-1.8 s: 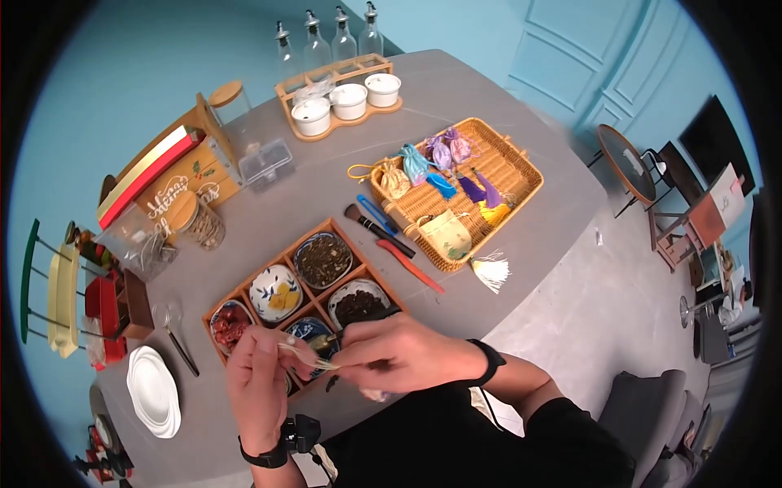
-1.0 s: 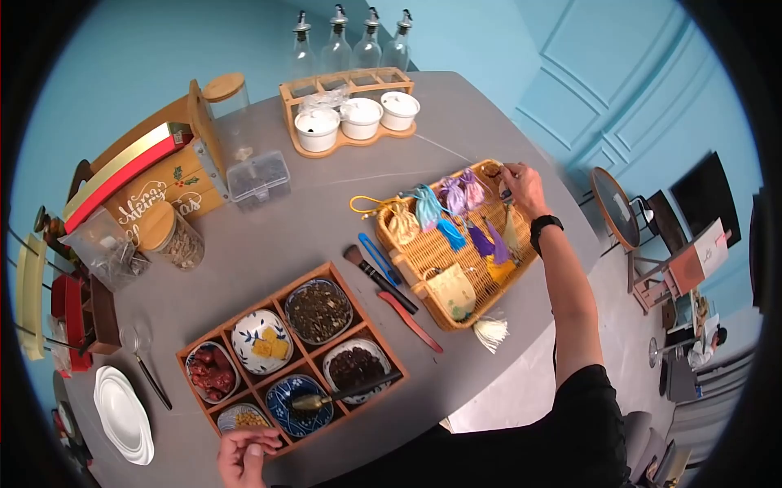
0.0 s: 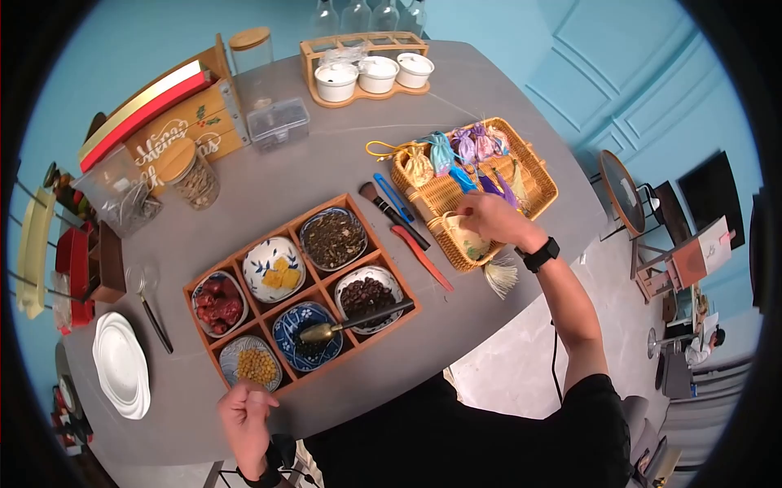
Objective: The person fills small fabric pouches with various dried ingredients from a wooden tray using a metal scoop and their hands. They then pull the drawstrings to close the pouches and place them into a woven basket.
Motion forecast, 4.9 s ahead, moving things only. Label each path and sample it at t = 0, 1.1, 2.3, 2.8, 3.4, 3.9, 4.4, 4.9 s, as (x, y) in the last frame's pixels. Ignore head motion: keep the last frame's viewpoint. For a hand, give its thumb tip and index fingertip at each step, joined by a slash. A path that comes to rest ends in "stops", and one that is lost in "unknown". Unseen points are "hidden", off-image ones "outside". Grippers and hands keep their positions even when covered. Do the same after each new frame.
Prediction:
yellow drawstring pouch with cream tassel: (467, 235) (316, 429) (287, 423) (262, 421) (263, 418) (257, 422) (251, 426) (269, 426)
dried red date: hidden hidden hidden (216, 312) (236, 417) (238, 422) (239, 426) (254, 419)
dried red date: hidden hidden hidden hidden hidden hidden (201, 302) (224, 416)
left hand: (264, 388)/(265, 405) (332, 459)/(344, 410) (311, 445)/(272, 399) (282, 438)/(245, 401) (280, 437)/(245, 391) unknown
right hand: (465, 227)/(464, 216) (324, 423)/(315, 420) (329, 443)/(302, 413) (227, 319)/(222, 302) (260, 423)/(239, 414) (277, 418)/(271, 409) (200, 305)/(200, 294) (245, 421)/(216, 412)

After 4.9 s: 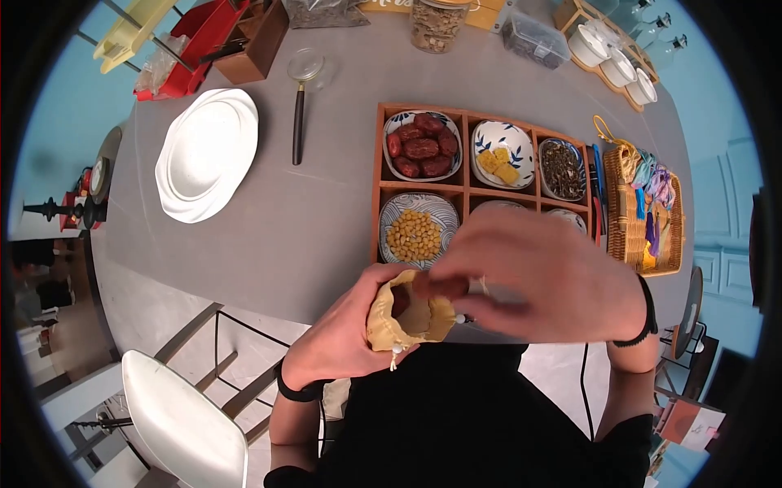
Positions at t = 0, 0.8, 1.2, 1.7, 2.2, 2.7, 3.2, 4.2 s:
yellow drawstring pouch with cream tassel: (407, 315) (409, 321) (413, 327) (447, 332) (501, 337) (540, 328) (514, 296) (538, 289)
dried red date: (440, 287) (396, 314) (399, 320) hidden hidden hidden hidden hidden
dried red date: (429, 123) (435, 121) (439, 121) (489, 220) (532, 349) (568, 322) (544, 306) hidden
left hand: (412, 354)/(408, 271) (420, 360)/(413, 277) (414, 363)/(417, 282) (464, 360)/(481, 285) (491, 382)/(534, 305) (530, 333)/(555, 289) (517, 322)/(531, 290) (483, 254)/(503, 260)
right hand: (466, 306)/(442, 276) (443, 129)/(442, 118) (440, 131)/(442, 117) (478, 357)/(481, 348) (581, 358)/(577, 339) (575, 347)/(581, 329) (583, 344)/(599, 303) (585, 309)/(586, 288)

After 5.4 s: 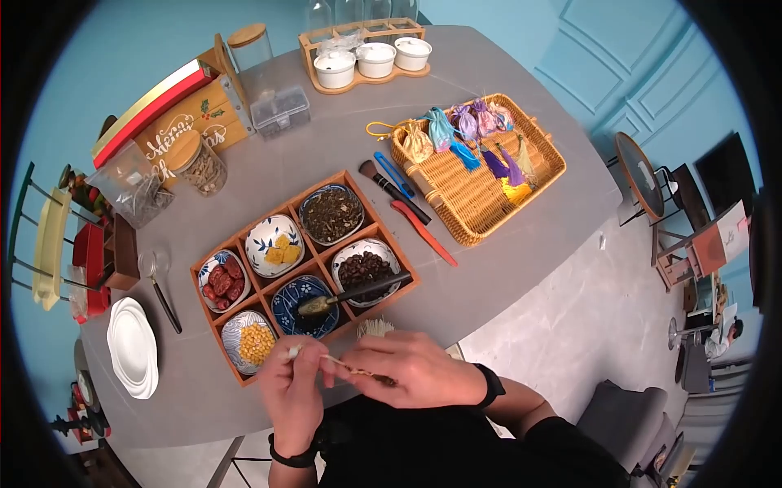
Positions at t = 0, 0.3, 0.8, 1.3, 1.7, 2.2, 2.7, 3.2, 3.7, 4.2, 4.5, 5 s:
yellow drawstring pouch with cream tassel: (376, 376) (511, 319) (489, 185) (465, 198) stops
left hand: (308, 348)/(319, 349) (245, 367)/(244, 344) (189, 376)/(205, 400) (202, 358)/(216, 376) (202, 353)/(214, 370) (165, 360)/(175, 375) (149, 304)/(161, 317) (160, 305)/(172, 320) (167, 307)/(171, 299) (169, 308)/(172, 304) (168, 308)/(171, 305) (160, 310)/(169, 312)
right hand: (361, 376)/(348, 365) (508, 290)/(497, 284) (468, 156)/(468, 154) (473, 169)/(482, 158) (529, 226)/(534, 213) (506, 241)/(510, 233) (529, 202)/(525, 195) (524, 206)/(514, 200) (648, 250)/(679, 160) unknown

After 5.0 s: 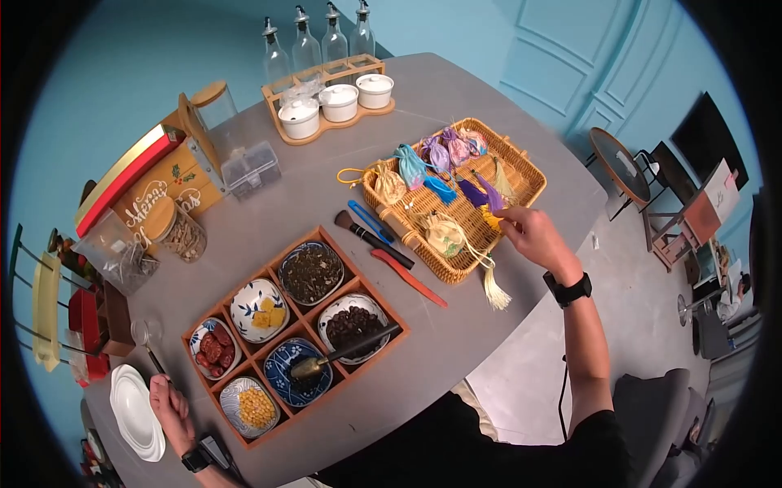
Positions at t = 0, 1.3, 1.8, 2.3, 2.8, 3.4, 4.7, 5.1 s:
yellow drawstring pouch with cream tassel: (445, 234) (445, 234) (445, 234) (445, 234) (454, 239) (393, 387) (373, 444) (364, 426)
left hand: (157, 378)/(166, 380) (162, 376)/(169, 378) (160, 377)/(167, 380) (161, 376)/(167, 377) (167, 378)/(172, 378) (203, 439)/(206, 422) (387, 466)/(374, 441) (379, 435)/(361, 413)
right hand: (508, 222)/(499, 215) (415, 173)/(407, 167) (448, 142)/(444, 145) (470, 136)/(472, 131) (435, 239)/(448, 225) (382, 400)/(390, 369) (394, 428)/(396, 427) (391, 423)/(392, 421)

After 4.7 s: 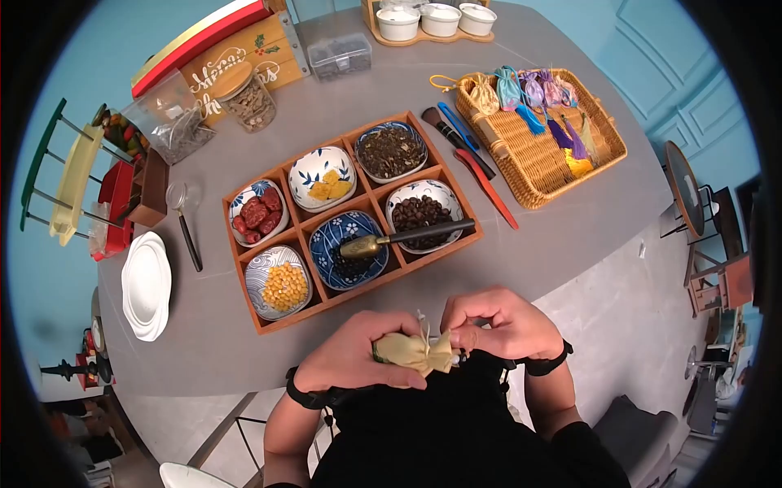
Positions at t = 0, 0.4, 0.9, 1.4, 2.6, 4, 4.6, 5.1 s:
yellow drawstring pouch with cream tassel: (413, 353) (410, 327) (402, 303) (389, 295) (282, 297) (244, 291) stops
left hand: (424, 382)/(417, 347) (428, 339)/(412, 309) (395, 309)/(397, 279) (347, 287)/(369, 276) (214, 293)/(247, 282) (191, 304)/(214, 291) (196, 306)/(212, 292) (192, 299)/(210, 287)
right hand: (447, 335)/(448, 335) (447, 326)/(452, 321) (439, 312)/(436, 301) (410, 309)/(413, 292) (258, 325)/(227, 294) (221, 309)/(209, 293) (243, 218)/(230, 209) (199, 307)/(199, 297)

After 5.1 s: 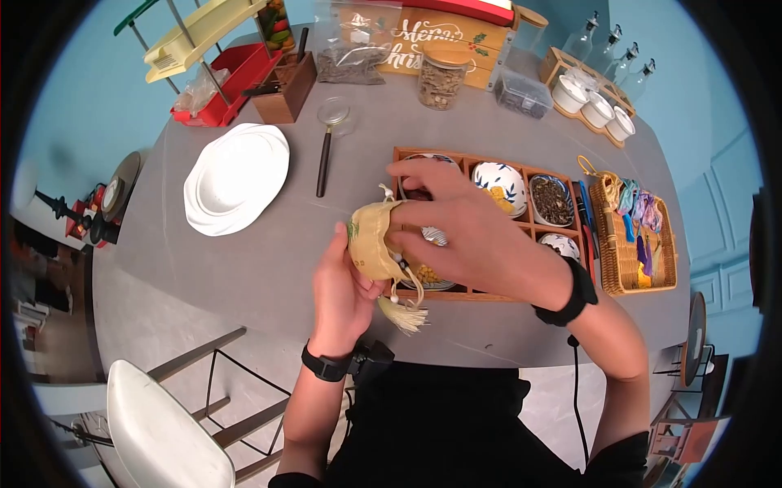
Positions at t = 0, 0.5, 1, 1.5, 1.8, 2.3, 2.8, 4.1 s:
yellow drawstring pouch with cream tassel: (374, 242) (376, 241) (366, 245) (492, 249) (614, 307) (694, 292) (622, 269) (624, 265)
dried red date: hidden (397, 232) (440, 165) hidden hidden hidden hidden hidden
left hand: (337, 223)/(372, 223) (345, 227)/(371, 235) (325, 230)/(359, 232) (486, 276)/(477, 248) (510, 326)/(513, 295) (414, 257)/(416, 244) (411, 254)/(414, 244) (418, 238)/(416, 230)
right hand: (402, 240)/(399, 229) (407, 246)/(402, 225) (445, 181)/(454, 166) (524, 245)/(514, 244) (632, 302)/(628, 290) (707, 289)/(704, 285) (628, 263)/(625, 260) (652, 219)/(657, 222)

